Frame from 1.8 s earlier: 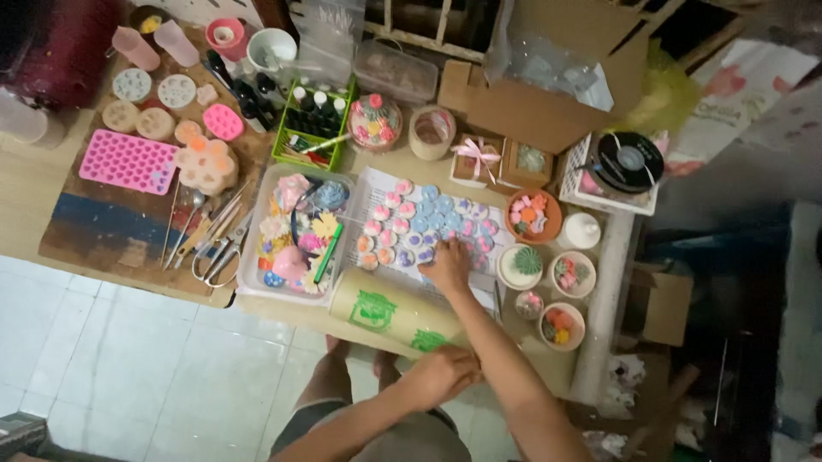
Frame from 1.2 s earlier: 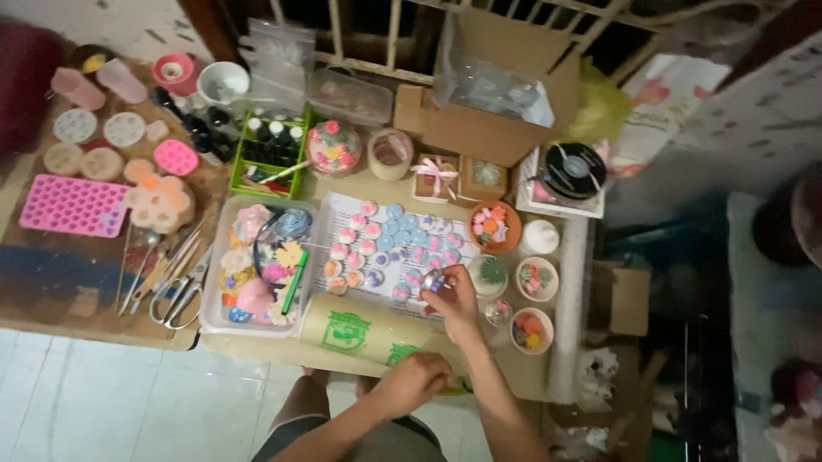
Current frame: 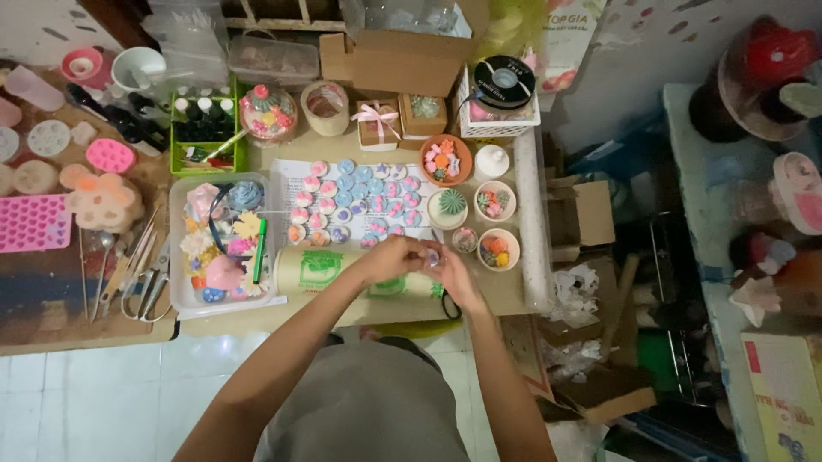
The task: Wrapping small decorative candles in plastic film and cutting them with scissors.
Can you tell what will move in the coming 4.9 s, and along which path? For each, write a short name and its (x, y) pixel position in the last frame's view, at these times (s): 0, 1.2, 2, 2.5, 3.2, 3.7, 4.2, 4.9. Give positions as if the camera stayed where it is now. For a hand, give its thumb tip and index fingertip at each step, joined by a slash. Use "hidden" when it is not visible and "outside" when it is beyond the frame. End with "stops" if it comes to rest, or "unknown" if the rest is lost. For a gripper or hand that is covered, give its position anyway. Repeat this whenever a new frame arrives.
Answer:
white candle with purple flower: (432, 258) (419, 271) (418, 268) (419, 264) (416, 261) (419, 261) (419, 263) (411, 224)
black-handled scissors: (447, 289) (447, 289) (447, 289) (447, 289) (473, 300) (472, 310) (465, 302) (470, 296)
left hand: (421, 266)/(422, 264) (416, 253)/(417, 253) (416, 258)/(422, 256) (418, 256)/(419, 257) (422, 248)/(420, 254) (424, 250)/(423, 254) (422, 250)/(421, 255) (401, 213)/(403, 218)
right hand: (445, 247)/(425, 243) (414, 286)/(431, 239) (413, 278)/(416, 257) (420, 276)/(431, 269) (482, 324)/(495, 312) (484, 331)/(492, 306) (476, 317)/(480, 295) (469, 315)/(477, 298)

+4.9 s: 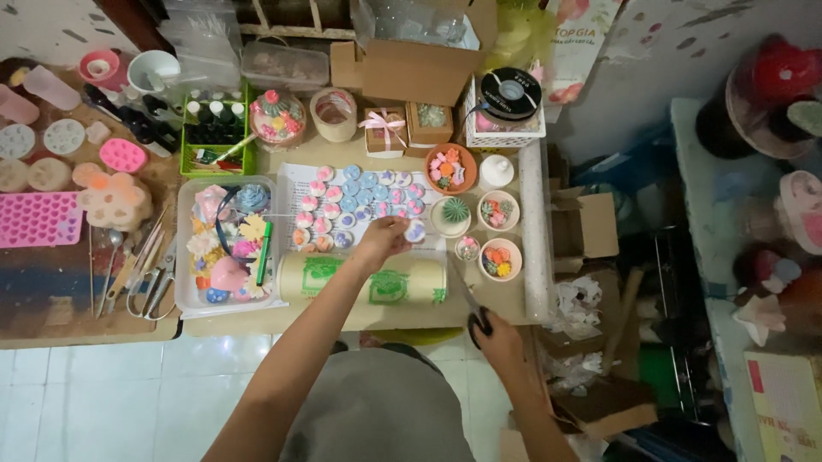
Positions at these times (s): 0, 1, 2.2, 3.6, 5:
white candle with purple flower: (415, 232) (376, 246) (309, 272) (316, 272) (339, 245)
black-handled scissors: (471, 305) hidden hidden (360, 289) (360, 289)
left hand: (405, 221)/(407, 226) (350, 233)/(361, 238) (306, 301)/(307, 258) (315, 292)/(298, 257) (330, 259)/(339, 233)
right hand: (470, 325)/(478, 309) (390, 257)/(394, 259) (334, 252)/(340, 245) (341, 240)/(337, 242) (323, 260)/(364, 251)

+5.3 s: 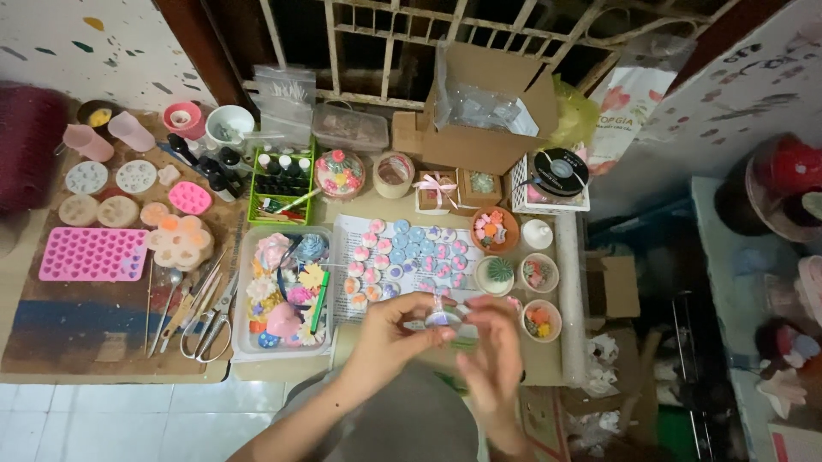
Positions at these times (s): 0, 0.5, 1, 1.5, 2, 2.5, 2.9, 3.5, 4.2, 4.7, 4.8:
white candle with purple flower: (442, 321) (438, 330) (439, 336) (438, 335) (436, 329) (434, 335) (436, 339) (438, 333) (434, 320) (432, 289) (443, 270)
left hand: (445, 336)/(450, 309) (445, 346)/(442, 323) (444, 354)/(449, 320) (442, 350)/(450, 324) (436, 345)/(443, 317) (434, 350)/(441, 324) (435, 355)/(442, 330) (435, 347)/(448, 325) (436, 318)/(445, 306) (415, 282)/(421, 284) (393, 268)/(406, 274)
right hand: (462, 353)/(483, 317) (458, 326)/(464, 328) (457, 303)/(452, 307) (454, 313)/(432, 311) (466, 334)/(465, 325) (472, 327)/(470, 338) (460, 337)/(460, 335) (461, 313)/(446, 315) (448, 313)/(446, 302) (415, 304)/(422, 276) (424, 285)/(434, 262)

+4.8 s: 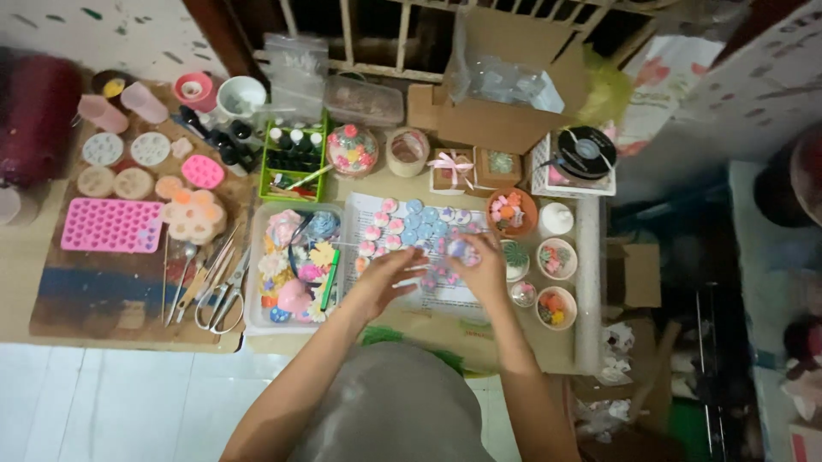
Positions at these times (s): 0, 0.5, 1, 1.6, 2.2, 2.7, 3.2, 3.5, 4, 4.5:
white candle with purple flower: (462, 252) (421, 251) (422, 263) stops
left hand: (410, 248)/(424, 254) (268, 327)/(282, 323) (321, 316)/(321, 311) (352, 300)/(350, 307) (353, 303)/(352, 302) (354, 304)/(352, 302) (353, 305)/(352, 301) (353, 305)/(352, 301) (401, 314)/(405, 308) (388, 314)/(386, 306)
right hand: (442, 266)/(453, 243) (414, 269)/(423, 251) (494, 291)/(500, 285) (493, 317)/(497, 329) (427, 313)/(427, 314) (434, 313)/(434, 310) (419, 314)/(422, 311) (419, 312)/(423, 312) (424, 312)/(429, 312) (428, 311)/(431, 315)

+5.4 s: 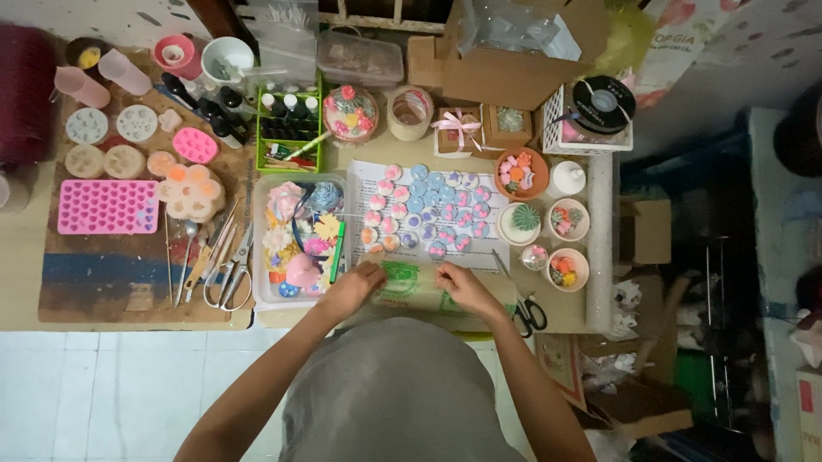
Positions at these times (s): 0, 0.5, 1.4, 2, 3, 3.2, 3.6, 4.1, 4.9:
white candle with purple flower: (412, 222) (412, 222) (412, 222) (412, 222) (416, 213) (417, 224) (412, 249) (402, 243) (378, 276)
left hand: (381, 286)/(381, 278) (368, 290)/(367, 287) (379, 278)/(376, 277) (388, 274)/(393, 267) (366, 289)/(381, 282) (363, 277)/(380, 273) (363, 270)/(381, 270) (366, 267)/(383, 266) (368, 266)/(380, 259)
right hand: (437, 280)/(441, 281) (439, 286)/(442, 289) (502, 285)/(504, 289) (473, 265)/(477, 257) (410, 220)/(429, 203) (410, 228)/(420, 217) (412, 245)/(404, 237) (405, 227)/(393, 229) (390, 236)/(370, 256)

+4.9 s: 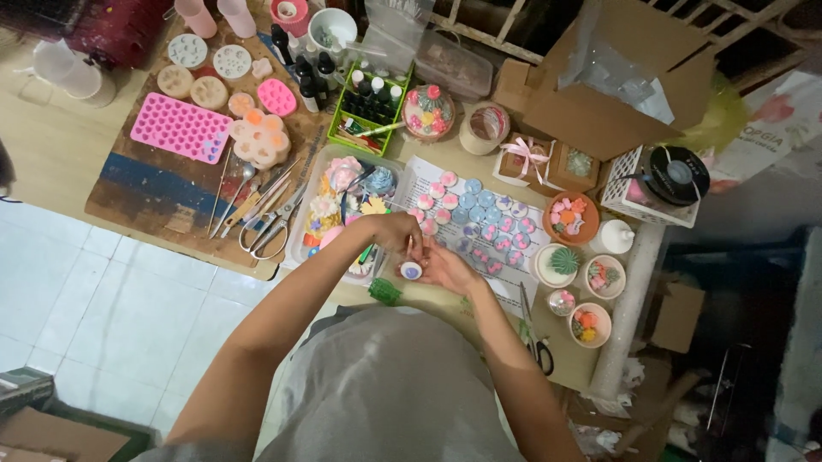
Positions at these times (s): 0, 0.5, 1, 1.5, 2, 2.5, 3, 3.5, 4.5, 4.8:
white candle with purple flower: (411, 271) (414, 270) (414, 270) (415, 267) (416, 270) (417, 274) (430, 273) (416, 275) (407, 276) (409, 277)
black-handled scissors: (534, 339) (534, 339) (534, 339) (534, 339) (534, 339) (523, 342) (530, 352) (470, 369) (461, 345) (456, 323)
left hand: (402, 258)/(415, 256) (407, 262)/(417, 263) (398, 251)/(407, 244) (415, 270)/(415, 256) (414, 272)/(417, 260) (413, 268)/(413, 268) (425, 263)/(425, 262) (415, 265)/(419, 264) stops
right hand: (433, 237)/(406, 250) (414, 286)/(420, 241) (411, 286)/(408, 263) (411, 282)/(411, 259) (412, 280)/(414, 268) (536, 346)/(536, 345) (530, 372)/(542, 373) (490, 380)/(462, 401) (464, 372)/(482, 343) (468, 348)/(479, 327)

